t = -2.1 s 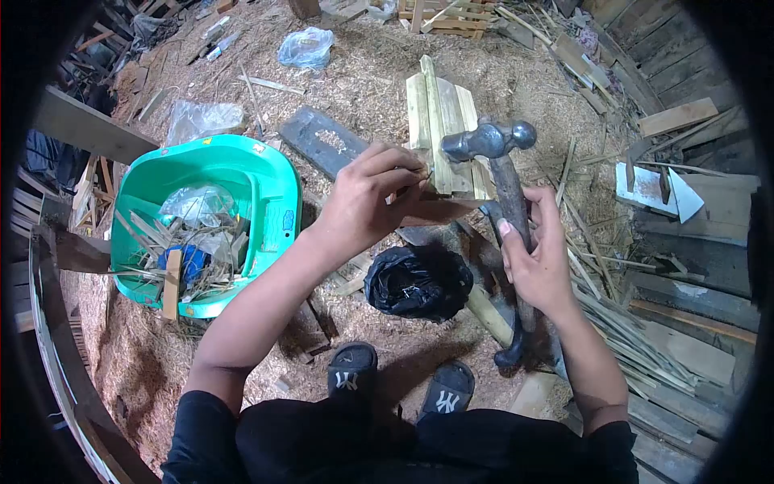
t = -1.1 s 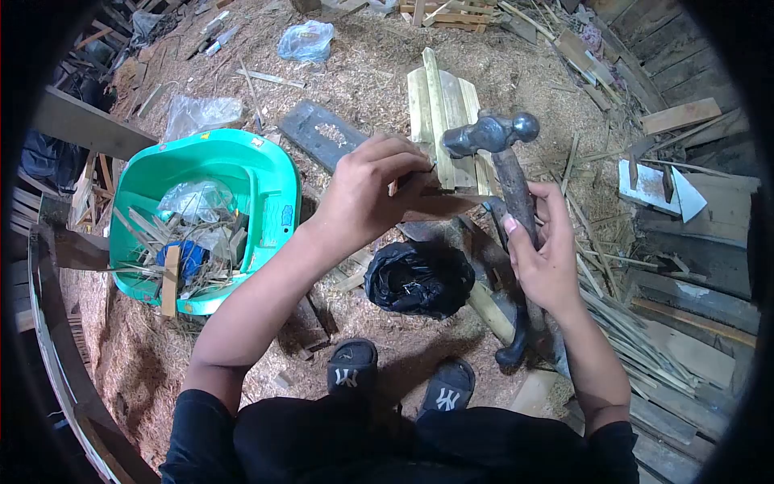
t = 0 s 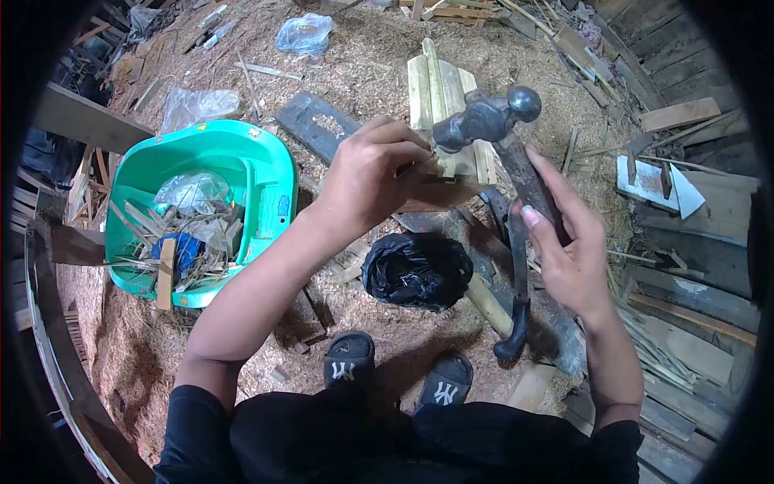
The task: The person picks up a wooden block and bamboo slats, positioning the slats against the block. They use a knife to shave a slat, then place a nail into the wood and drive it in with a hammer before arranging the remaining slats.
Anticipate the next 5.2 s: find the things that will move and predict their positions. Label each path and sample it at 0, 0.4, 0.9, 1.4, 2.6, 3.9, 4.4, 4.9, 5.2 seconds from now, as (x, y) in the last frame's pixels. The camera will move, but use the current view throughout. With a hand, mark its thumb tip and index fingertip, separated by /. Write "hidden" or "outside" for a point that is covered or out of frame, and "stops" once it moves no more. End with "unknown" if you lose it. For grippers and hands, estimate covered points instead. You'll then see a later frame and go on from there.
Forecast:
ball-peen hammer: (513, 160) (506, 159) (530, 142) (507, 164) (504, 161) (525, 148) (500, 162) (532, 142) (526, 141)
right hand: (530, 211)/(530, 153) (536, 216)/(523, 153) (551, 213)/(545, 140) (529, 218)/(525, 156) (533, 214)/(520, 153) (548, 209)/(543, 140) (534, 221)/(517, 159) (542, 214)/(534, 148) (548, 210)/(539, 142)

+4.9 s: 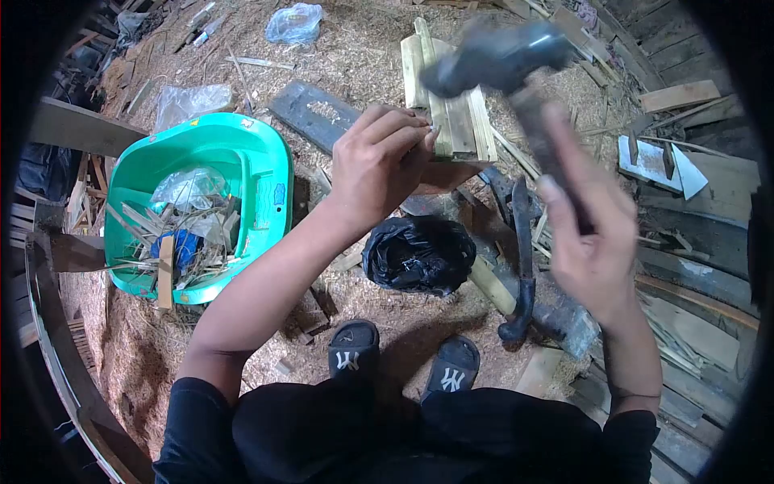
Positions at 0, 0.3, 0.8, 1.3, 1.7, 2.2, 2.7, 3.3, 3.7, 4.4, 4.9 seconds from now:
ball-peen hammer: (532, 111) (526, 110) (511, 130) (514, 136) (502, 142) (502, 146) (502, 141) (503, 137) (521, 123) (534, 118) (497, 135)
left hand: (428, 135)/(424, 135) (427, 135)/(423, 136) (427, 138)/(424, 136) (413, 166)/(421, 123) (409, 163)/(416, 132) (411, 172)/(405, 136) (407, 171)/(411, 143) (402, 168)/(412, 144) (400, 167)/(412, 142) (399, 167)/(410, 144) (392, 169)/(409, 145)
right hand: (547, 187)/(534, 117) (553, 184)/(539, 110) (539, 190)/(521, 123) (540, 194)/(531, 128) (530, 197)/(515, 129) (529, 198)/(515, 132) (529, 196)/(514, 131) (534, 195)/(515, 133) (537, 186)/(527, 120) (542, 192)/(531, 128) (530, 202)/(505, 145)

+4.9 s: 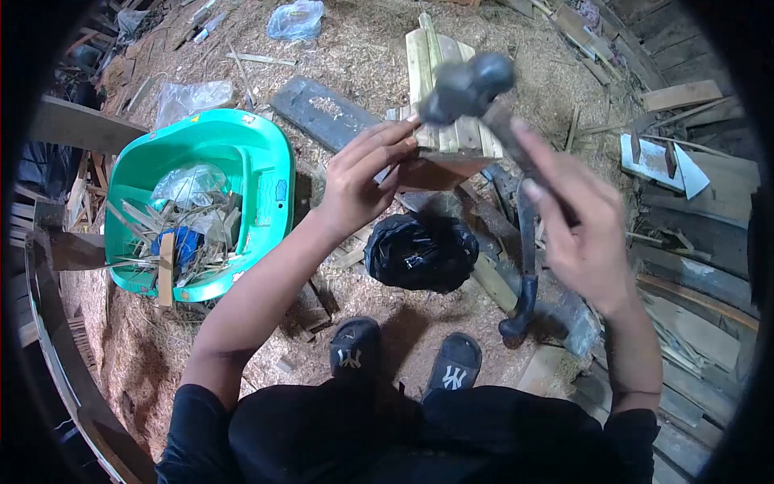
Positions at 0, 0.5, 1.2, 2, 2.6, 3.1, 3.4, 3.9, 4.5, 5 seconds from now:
ball-peen hammer: (503, 131) (489, 139) (519, 157) (547, 158) stops
left hand: (396, 165)/(413, 140) (404, 162)/(406, 133) (415, 170)/(405, 116) (425, 61)/(419, 71) (431, 58)/(430, 74) (426, 58)/(429, 73) (425, 57)/(431, 70) (426, 53)/(427, 69) (425, 57)/(426, 69) (412, 62)/(426, 80)
right hand: (535, 199)/(512, 141) (533, 198)/(506, 142) (530, 196)/(532, 137) (548, 186)/(554, 145) stops

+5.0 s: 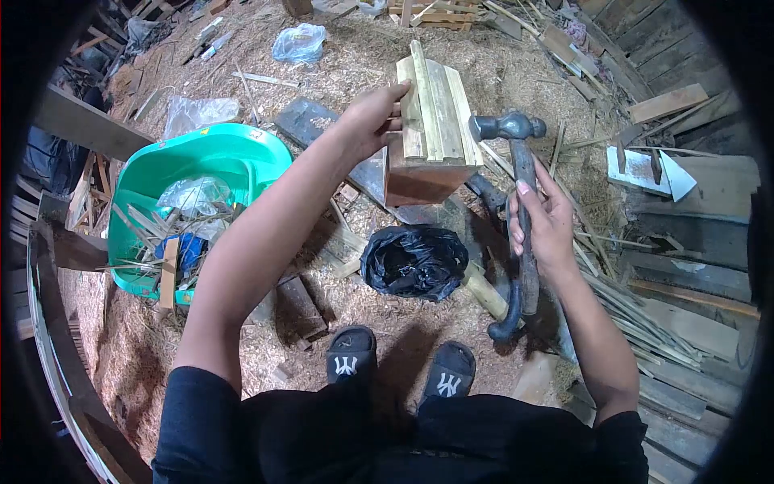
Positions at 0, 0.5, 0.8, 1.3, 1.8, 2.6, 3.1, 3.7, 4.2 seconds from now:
ball-peen hammer: (524, 169) (512, 201) (501, 209) hidden hidden (507, 198) stops
wooden block with bamboo slats: (432, 127) (432, 128) (432, 128) (437, 127) (428, 136) (418, 144) (419, 152) (417, 155) (413, 151)
left hand: (404, 84)/(417, 101) (352, 139)/(361, 150) (369, 155)/(374, 173) (391, 151)/(397, 154) (391, 152)/(385, 138) (395, 158)/(387, 146) (394, 173)/(387, 162) (392, 188)/(387, 182) (388, 186)/(383, 178)
right hand: (521, 185)/(526, 153) (504, 191)/(503, 194) (498, 176)/(506, 173) (465, 150)/(444, 150) (448, 159)/(439, 153) (433, 171)/(440, 148) (433, 196)/(439, 160) (437, 203)/(439, 175) (439, 198)/(439, 170)

